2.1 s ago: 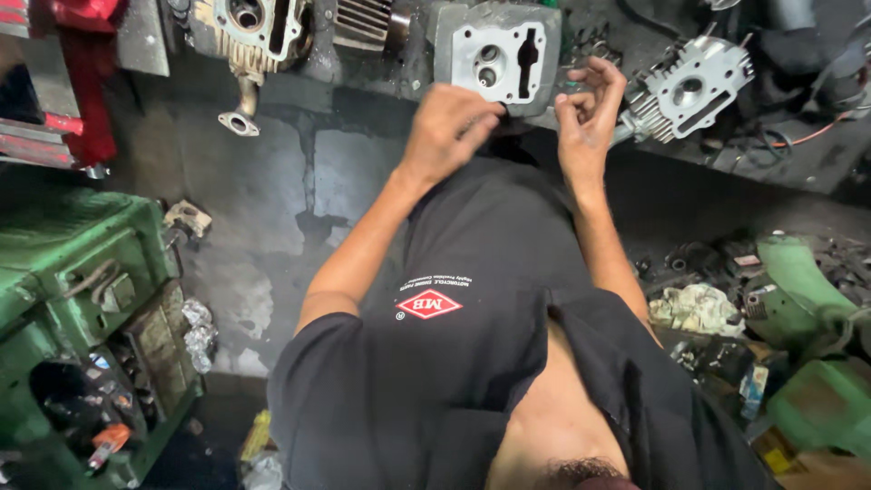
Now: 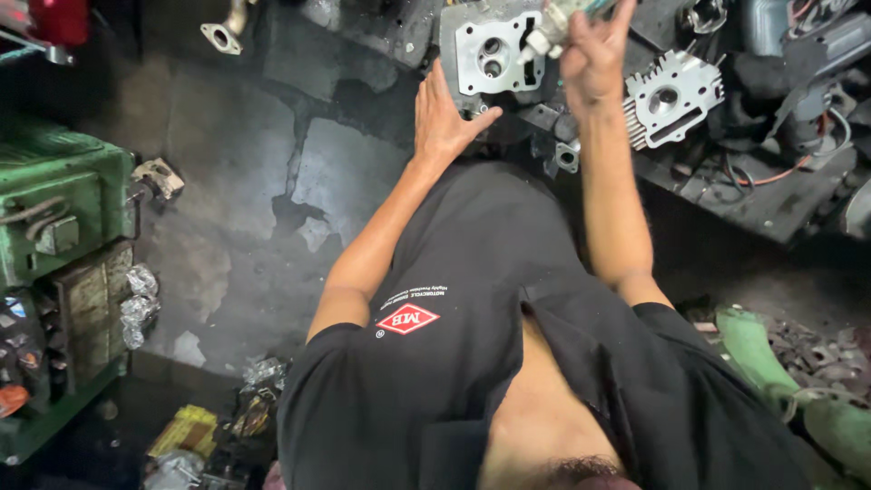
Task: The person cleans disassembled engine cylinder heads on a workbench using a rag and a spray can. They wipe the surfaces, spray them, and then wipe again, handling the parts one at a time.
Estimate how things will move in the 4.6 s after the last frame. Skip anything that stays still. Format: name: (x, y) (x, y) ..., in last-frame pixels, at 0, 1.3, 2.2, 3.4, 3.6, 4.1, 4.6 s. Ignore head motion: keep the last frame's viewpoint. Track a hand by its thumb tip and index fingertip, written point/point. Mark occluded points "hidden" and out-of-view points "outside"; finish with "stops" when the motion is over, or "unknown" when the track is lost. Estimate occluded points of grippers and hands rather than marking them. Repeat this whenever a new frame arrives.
grimy plastic squeeze bottle: (565, 18) (531, 25) (545, 25) (540, 26) (540, 27) (529, 39) (542, 32)
right hand: (565, 6)/outside (507, 37)/outside (522, 41)/outside (508, 32)/outside (505, 35)/outside (494, 53)/outside (509, 46)/outside

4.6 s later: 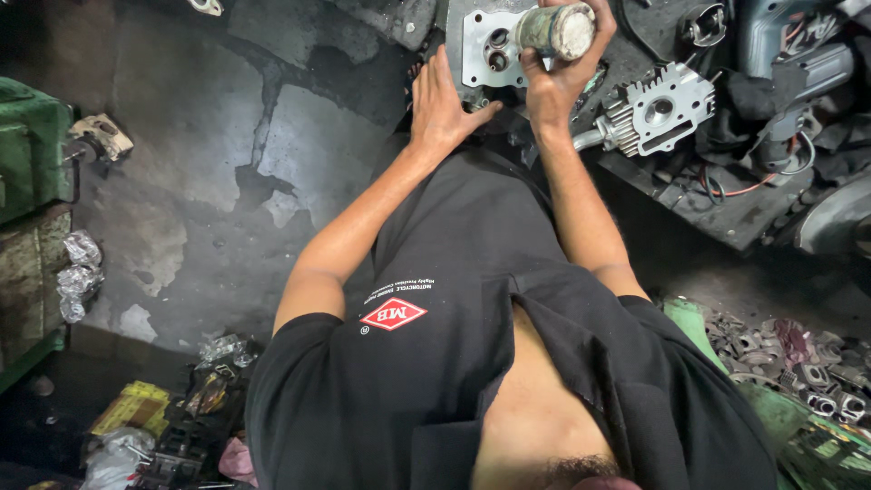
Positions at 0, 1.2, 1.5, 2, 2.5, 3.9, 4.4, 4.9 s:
grimy plastic squeeze bottle: (554, 30) (525, 60) (518, 64) (623, 19) (536, 24) hidden outside outside
left hand: (511, 101)/(440, 23) (508, 100)/(439, 22) (508, 100)/(441, 20) (508, 102)/(442, 25) (498, 116)/(438, 42) (501, 116)/(449, 22) (376, 91)/(356, 67) (406, 120)/(391, 97)
right hand: (517, 40)/outside (487, 55)/(550, 24) (488, 55)/(537, 33) (601, 28)/outside (527, 50)/outside unknown

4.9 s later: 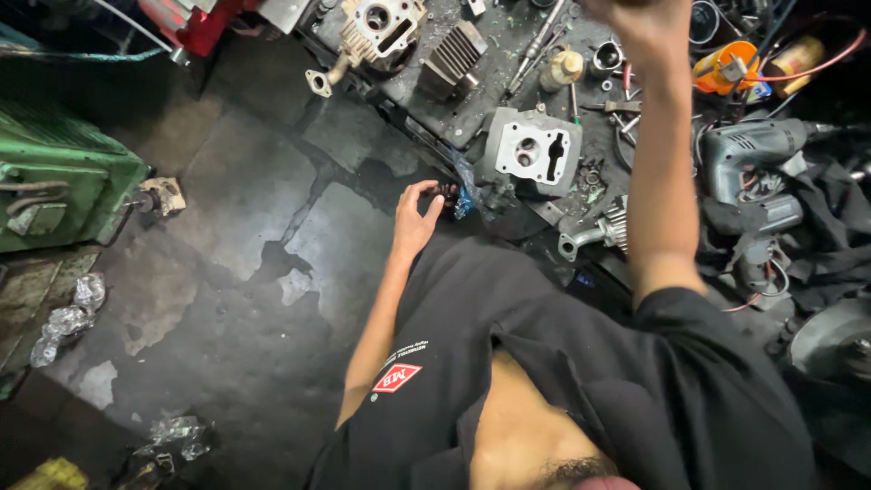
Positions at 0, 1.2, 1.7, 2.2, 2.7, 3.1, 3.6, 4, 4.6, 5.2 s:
dark cloth rag: hidden hidden hidden hidden (236, 138) (129, 213) (127, 345) (90, 428) outside outside
left hand: (448, 185)/(440, 167) (462, 238)/(462, 224) (307, 215)/(309, 206) (224, 142)/(242, 124) (262, 149)/(250, 101) (78, 241)/(78, 196) (90, 393)/(71, 352) (83, 465)/(62, 430) outside outside
right hand: outside (517, 89)/(514, 79) unknown

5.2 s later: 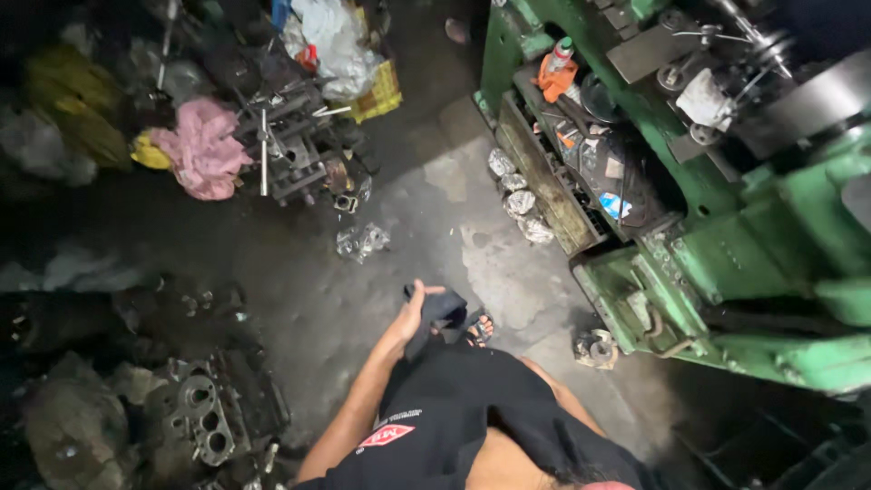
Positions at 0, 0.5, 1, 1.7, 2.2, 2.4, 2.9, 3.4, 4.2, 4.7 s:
dark cloth rag: (438, 313) (407, 142) outside outside outside outside outside stops
left hand: (421, 270)/(449, 283) (380, 108)/(412, 114) outside outside outside outside outside outside outside outside
right hand: (489, 365)/(490, 374) (435, 94)/(432, 95) outside outside outside outside outside outside outside outside

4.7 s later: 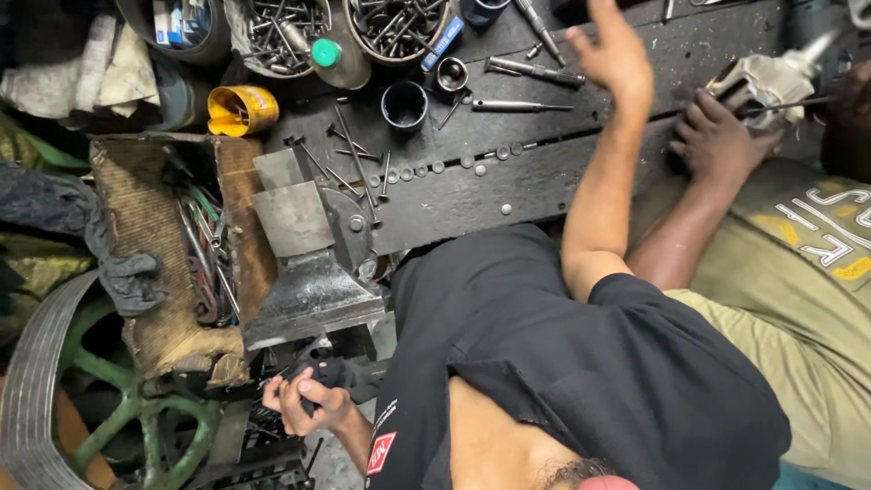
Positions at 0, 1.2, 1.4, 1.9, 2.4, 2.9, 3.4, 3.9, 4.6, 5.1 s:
dark cloth rag: (333, 377) (349, 374) (351, 392) outside outside outside outside outside outside outside
left hand: (299, 381)/(304, 373) (297, 392)/(299, 382) (331, 397)/(344, 396) (411, 489)/outside outside outside outside outside outside outside

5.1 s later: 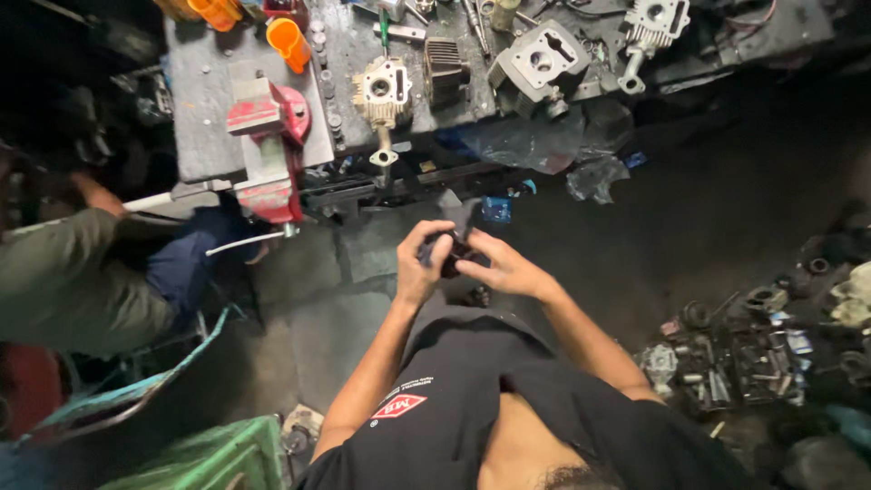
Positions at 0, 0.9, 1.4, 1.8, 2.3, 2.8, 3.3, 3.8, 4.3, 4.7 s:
dark cloth rag: (453, 245) (391, 19) (375, 63) (372, 94) (332, 3) outside outside outside outside outside
steel engine valve: hidden hidden hidden hidden hidden outside (388, 102) (379, 158) (375, 133) (363, 99)
left hand: (447, 240)/(447, 229) (388, 36)/(381, 30) (366, 88)/(362, 86) (361, 116)/(356, 115) (351, 24)/(327, 14) outside (404, 95)/(406, 99) (387, 149)/(389, 148) (378, 143)/(386, 136) (381, 99)/(375, 86)
right hand: (461, 270)/(452, 243) outside outside outside outside outside outside outside (349, 9)/(340, 1) outside

